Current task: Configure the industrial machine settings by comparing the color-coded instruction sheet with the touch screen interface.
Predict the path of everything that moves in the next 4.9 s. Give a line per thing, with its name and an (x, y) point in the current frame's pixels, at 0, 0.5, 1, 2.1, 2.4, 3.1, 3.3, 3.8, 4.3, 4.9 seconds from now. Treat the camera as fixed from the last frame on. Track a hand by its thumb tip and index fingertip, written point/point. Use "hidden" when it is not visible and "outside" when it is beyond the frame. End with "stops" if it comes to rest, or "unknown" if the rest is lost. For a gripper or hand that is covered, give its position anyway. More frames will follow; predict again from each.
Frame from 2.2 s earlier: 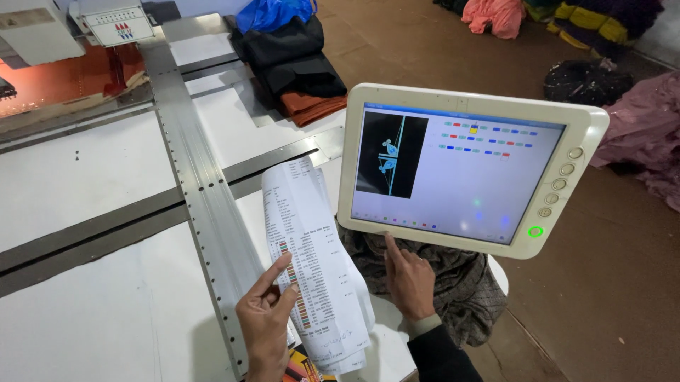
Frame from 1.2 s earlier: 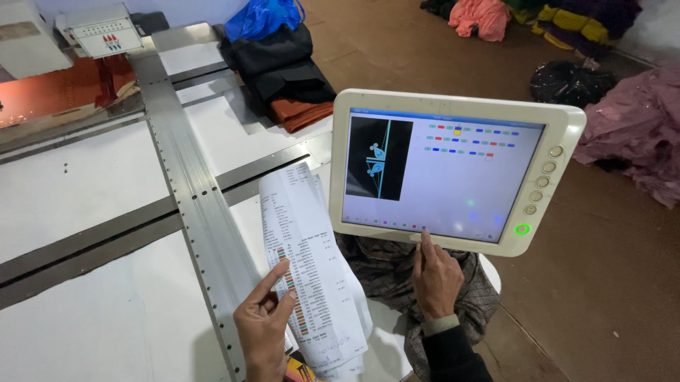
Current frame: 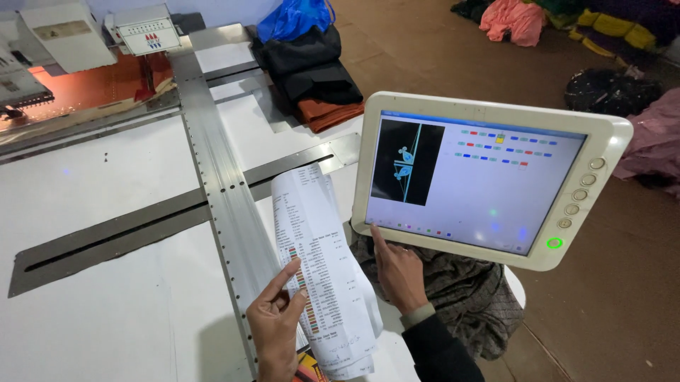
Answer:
color-coded paper instruction sheets: (323, 272) (322, 271) (329, 269) (331, 273) (329, 274) (326, 271) (327, 272) (340, 271) (338, 272) (331, 277)
left hand: (307, 291)/(296, 263) (307, 292)/(295, 264) (314, 289)/(304, 260) (317, 293)/(307, 265) (314, 294)/(303, 265) (310, 295)/(300, 266) (313, 293)/(303, 265) (324, 294)/(315, 264) (322, 295)/(313, 265) (316, 297)/(304, 268)
right hand: (377, 249)/(374, 225) (380, 254)/(376, 232) (422, 264)/(422, 242) (434, 269)/(440, 249) (401, 262)/(402, 242) (391, 258)/(389, 237) (418, 267)/(416, 246) (450, 264)/(454, 240) (440, 272)/(447, 251) (384, 256)/(381, 234)

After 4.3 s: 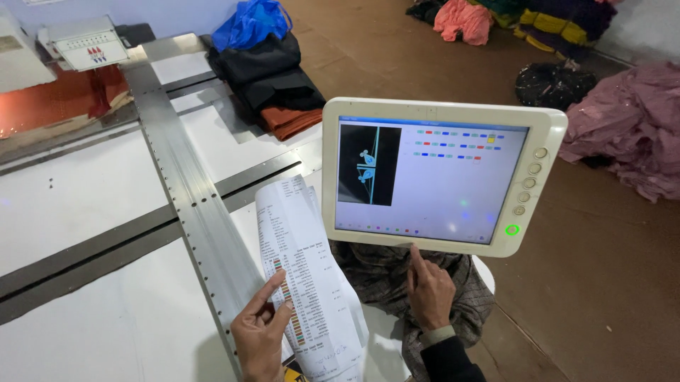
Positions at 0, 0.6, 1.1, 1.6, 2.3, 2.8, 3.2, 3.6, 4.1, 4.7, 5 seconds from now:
left hand: (293, 304)/(281, 275) (286, 307)/(273, 279) (282, 308)/(270, 282) (300, 301)/(288, 272) (299, 302)/(288, 274) (300, 301)/(289, 273) (302, 299)/(289, 271) (293, 303)/(282, 277) (296, 302)/(283, 277) (307, 304)/(296, 276) (304, 305)/(293, 276)
right hand: (411, 267)/(415, 246) (354, 257)/(350, 236) (369, 262)/(366, 240) (415, 266)/(414, 243) (419, 255)/(422, 233) (414, 262)/(419, 240) (398, 264)/(399, 242) (356, 251)/(350, 229) (369, 257)/(365, 236) (416, 258)/(418, 233) (415, 258)/(416, 235)

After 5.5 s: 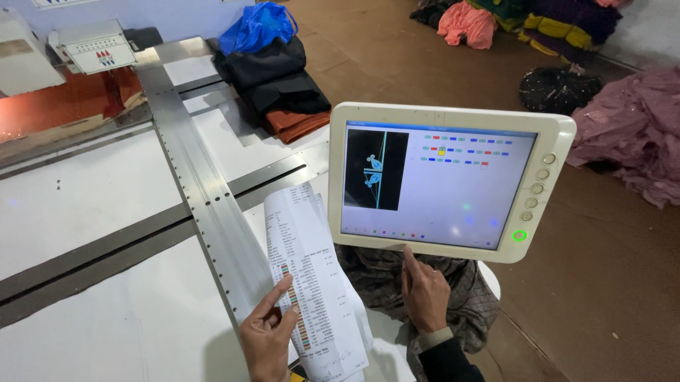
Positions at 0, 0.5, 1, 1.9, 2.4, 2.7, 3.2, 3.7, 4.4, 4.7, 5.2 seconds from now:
right hand: (405, 268)/(406, 246) (373, 262)/(372, 244) (355, 256)/(351, 234) (412, 266)/(413, 245) (418, 267)/(419, 245) (416, 266)/(418, 246) (413, 264)/(416, 245) (419, 259)/(423, 238) (407, 266)/(411, 245) (382, 260)/(380, 243) (361, 258)/(355, 236)

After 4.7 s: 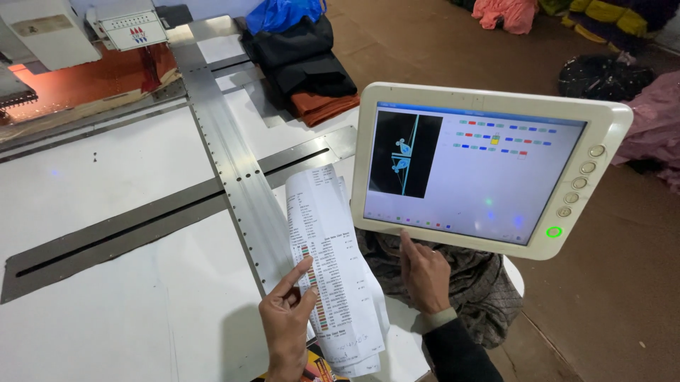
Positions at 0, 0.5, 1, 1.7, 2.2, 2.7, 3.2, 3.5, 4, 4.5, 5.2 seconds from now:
color-coded paper instruction sheets: (334, 270) (331, 273) (327, 272) (336, 271) (337, 270) (338, 271) (340, 271) (339, 270) (361, 269) (355, 269) (352, 270)
left hand: (317, 290)/(309, 261) (317, 291)/(307, 263) (313, 295)/(302, 267) (321, 289)/(313, 262) (322, 288)/(313, 261) (323, 290)/(313, 264) (324, 290)/(316, 264) (324, 289)/(316, 262) (342, 287)/(337, 256) (339, 287)/(332, 257) (335, 289)/(328, 261)
right hand: (402, 248)/(401, 231) (380, 245)/(376, 223) (377, 244)/(371, 220) (418, 258)/(416, 236) (435, 254)/(437, 230) (433, 250)/(437, 228) (431, 252)/(433, 229) (430, 257)/(433, 236) (430, 258)/(432, 233) (427, 255)/(430, 233) (428, 251)/(435, 226)

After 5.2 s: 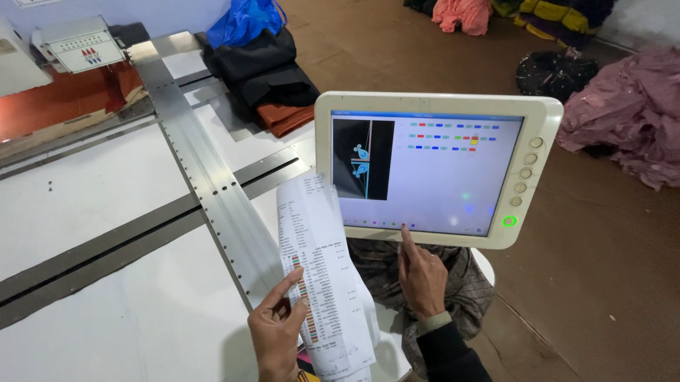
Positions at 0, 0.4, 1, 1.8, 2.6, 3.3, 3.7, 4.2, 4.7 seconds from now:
color-coded paper instruction sheets: (324, 278) (325, 278) (302, 276) (325, 274) (314, 279) (302, 277) (314, 277) stops
left hand: (308, 299)/(300, 271) (310, 300)/(301, 273) (287, 305)/(276, 279) (307, 300)/(302, 272) (301, 307)/(292, 281) (289, 301)/(277, 276) (300, 302)/(290, 276) stops
right hand: (401, 251)/(406, 226) (400, 254)/(403, 231) (440, 256)/(440, 240) (453, 253)/(456, 231) (412, 225)/(411, 204) (412, 270)/(405, 239) (389, 261)/(387, 233) (395, 264)/(392, 236) (404, 245)/(403, 216)

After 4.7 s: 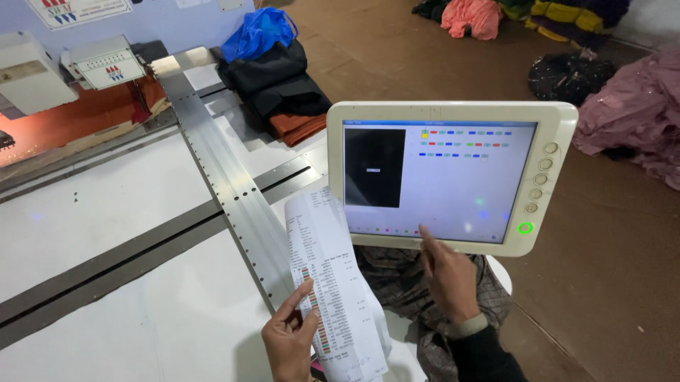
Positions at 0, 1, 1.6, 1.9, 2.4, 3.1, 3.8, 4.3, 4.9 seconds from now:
color-coded paper instruction sheets: (333, 285) (318, 291) (326, 288) (324, 287) (321, 290) (317, 292) (322, 289) stops
left hand: (319, 310)/(310, 284) (305, 314)/(294, 289) (312, 310)/(305, 285) (310, 311)/(302, 287) (307, 311)/(299, 285) (303, 317)/(294, 292) (309, 313)/(300, 289) stops
right hand: (423, 252)/(422, 223) (366, 256)/(359, 231) (424, 266)/(425, 237) (424, 262)/(425, 235) (406, 268)/(403, 243) (367, 255)/(362, 231) (422, 266)/(423, 241) (437, 260)/(439, 237) (422, 270)/(423, 247)

